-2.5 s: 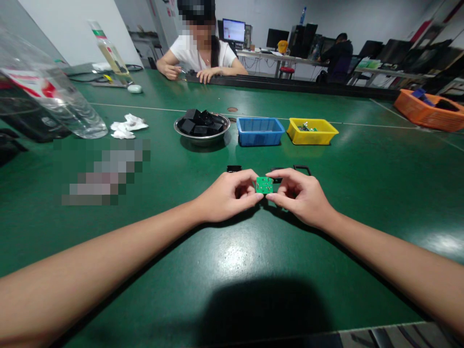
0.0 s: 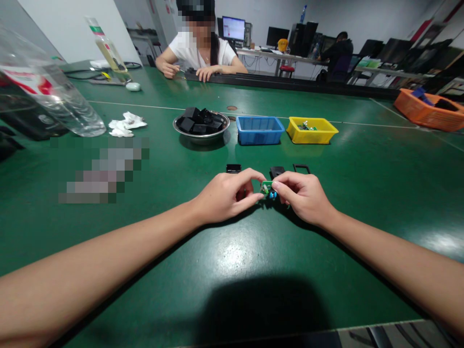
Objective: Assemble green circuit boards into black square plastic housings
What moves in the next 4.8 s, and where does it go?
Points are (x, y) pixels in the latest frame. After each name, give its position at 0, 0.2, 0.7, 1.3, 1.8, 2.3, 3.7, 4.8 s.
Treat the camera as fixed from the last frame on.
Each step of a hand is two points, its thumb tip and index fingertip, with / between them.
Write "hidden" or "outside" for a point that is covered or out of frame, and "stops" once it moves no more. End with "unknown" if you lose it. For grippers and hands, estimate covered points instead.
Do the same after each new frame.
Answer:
small green circuit board: (268, 189) (268, 190) (269, 186) (267, 179) (267, 179) (267, 179) (258, 181) (258, 181)
black square plastic housing: (277, 173) (277, 173) (277, 173) (277, 173) (277, 173) (277, 173) (278, 171) (267, 186)
left hand: (262, 197)/(263, 187) (263, 200)/(264, 185) (265, 197)/(265, 178) (262, 189)/(261, 173) (260, 191)/(260, 173) (259, 190)/(259, 174) (249, 180)/(249, 178) (264, 198)/(266, 172)
right hand: (270, 185)/(270, 194) (271, 184)/(271, 195) (274, 180)/(273, 188) (268, 193)/(268, 176) (268, 191)/(269, 173) (268, 192)/(268, 173) (279, 170)/(274, 166) (267, 177)/(278, 196)

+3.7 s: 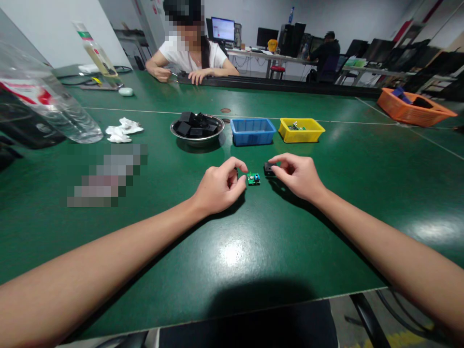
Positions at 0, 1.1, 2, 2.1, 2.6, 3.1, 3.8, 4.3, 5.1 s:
black square plastic housing: (270, 169) (259, 182) (257, 175) stops
left hand: (244, 178)/(245, 176) (258, 194)/(259, 170) (255, 187)/(255, 168) stops
right hand: (272, 168)/(267, 165) (260, 174)/(271, 191) (262, 177)/(269, 188) stops

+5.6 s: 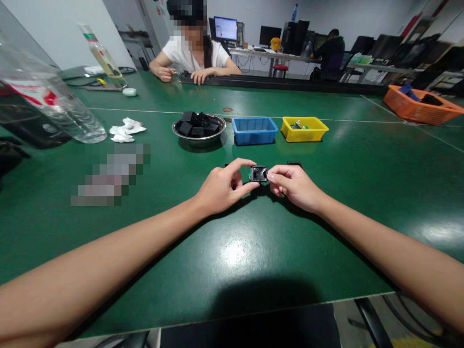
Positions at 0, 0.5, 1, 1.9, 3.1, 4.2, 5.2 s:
black square plastic housing: (260, 174) (259, 173) (260, 173) (260, 177) (263, 186) (261, 182) (258, 182)
left hand: (257, 185)/(255, 168) (257, 184)/(255, 168) (257, 184)/(254, 168) (259, 190)/(251, 174) (261, 198)/(264, 178) (261, 196)/(253, 175) (261, 195)/(253, 177)
right hand: (264, 175)/(269, 184) (265, 178)/(263, 168) (262, 181)/(261, 170) (262, 177)/(271, 190) (264, 180)/(268, 184) (262, 184)/(270, 189) (261, 198)/(259, 177)

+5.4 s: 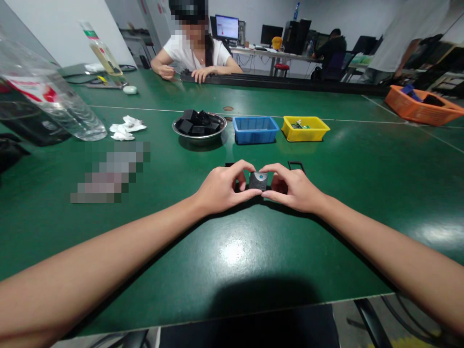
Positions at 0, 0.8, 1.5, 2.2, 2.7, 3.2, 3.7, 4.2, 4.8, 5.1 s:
left hand: (260, 193)/(254, 176) (259, 192)/(255, 176) (258, 191)/(257, 176) (258, 190)/(257, 177) (258, 192)/(257, 176) (258, 192)/(257, 176) (258, 191)/(261, 174) (259, 193)/(259, 177) (259, 195)/(258, 181) (254, 191)/(256, 185)

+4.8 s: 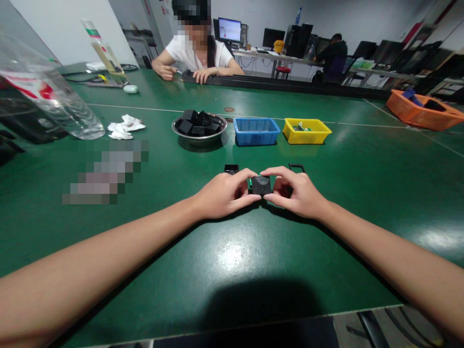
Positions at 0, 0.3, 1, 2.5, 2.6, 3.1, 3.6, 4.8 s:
left hand: (259, 198)/(258, 184) (254, 194)/(256, 188) (253, 192)/(255, 190) (258, 201)/(257, 195) (258, 201)/(257, 195) (257, 200)/(257, 195) (256, 195)/(257, 194) (259, 193)/(257, 182)

